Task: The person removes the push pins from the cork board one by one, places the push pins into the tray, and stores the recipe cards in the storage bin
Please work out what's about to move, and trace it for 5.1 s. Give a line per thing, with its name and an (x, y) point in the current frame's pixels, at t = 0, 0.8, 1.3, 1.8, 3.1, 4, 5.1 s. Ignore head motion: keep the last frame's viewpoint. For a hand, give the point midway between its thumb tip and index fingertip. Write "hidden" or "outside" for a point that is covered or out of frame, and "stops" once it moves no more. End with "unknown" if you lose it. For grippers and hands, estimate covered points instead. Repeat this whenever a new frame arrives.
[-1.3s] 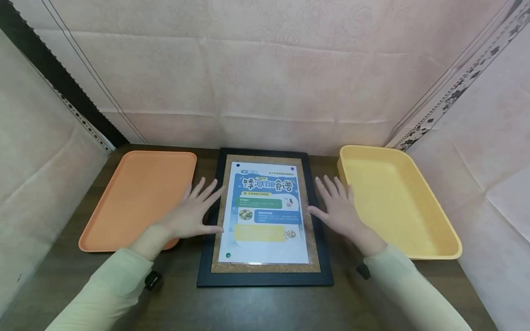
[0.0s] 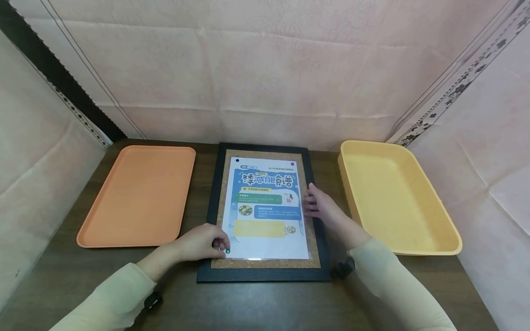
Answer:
green push pin: (228, 251) (229, 250) (229, 249) (229, 249) hidden hidden (224, 233)
left hand: (227, 254) (227, 251) (228, 250) (228, 249) (228, 248) (228, 250) (222, 230)
right hand: (304, 188) (309, 189) (310, 188) (313, 186) (302, 200) stops

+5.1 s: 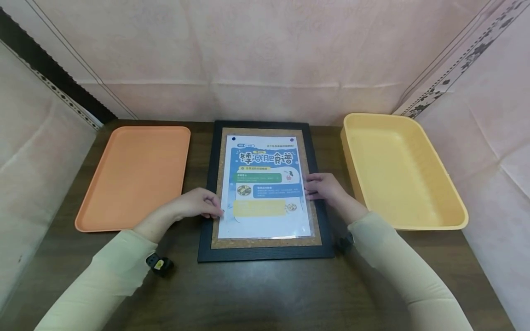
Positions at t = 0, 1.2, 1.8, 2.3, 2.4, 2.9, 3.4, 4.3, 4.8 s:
green push pin: (222, 217) hidden hidden hidden (162, 170) stops
left hand: (220, 214) (172, 169) (160, 165) (159, 169) (158, 169) (157, 163) (177, 129) (223, 132) (228, 135)

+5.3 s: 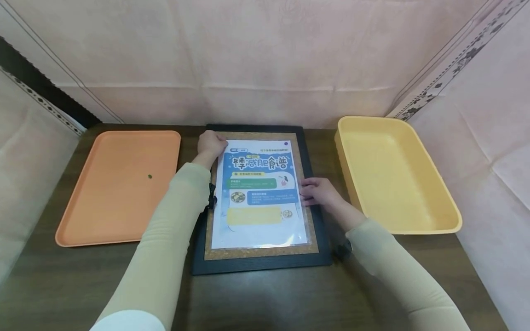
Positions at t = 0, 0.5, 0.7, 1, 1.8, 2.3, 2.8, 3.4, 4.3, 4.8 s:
blue push pin: (226, 143) (227, 142) (226, 142) (226, 142) (202, 142) (170, 143) (149, 158) (150, 167) stops
left hand: (224, 142) (223, 142) (223, 142) (223, 141) (199, 137) (166, 143) (145, 160) (146, 169) (148, 167) (163, 136)

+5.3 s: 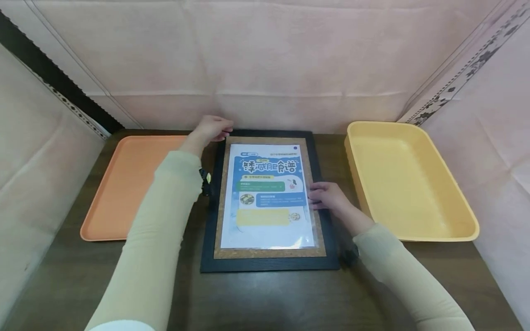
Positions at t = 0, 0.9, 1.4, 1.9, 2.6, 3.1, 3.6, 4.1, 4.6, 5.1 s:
purple push pin: (295, 147) (295, 147) (295, 147) (296, 147) (296, 146) (293, 146) (284, 144) (276, 144) (264, 144) (242, 147)
left hand: (230, 124) (277, 136) (291, 142) (293, 145) (292, 145) (291, 147) (282, 143) (273, 143) (261, 143) (239, 146)

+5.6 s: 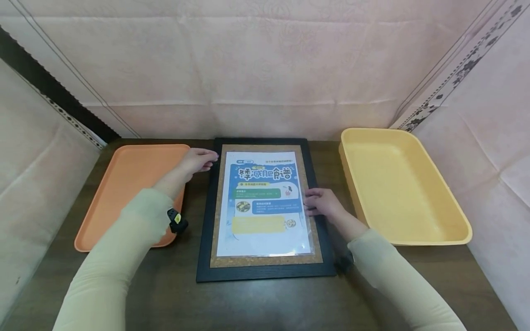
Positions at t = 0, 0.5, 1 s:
purple push pin: (217, 156) (196, 161) (178, 167)
left hand: (214, 154) (194, 159) (176, 165)

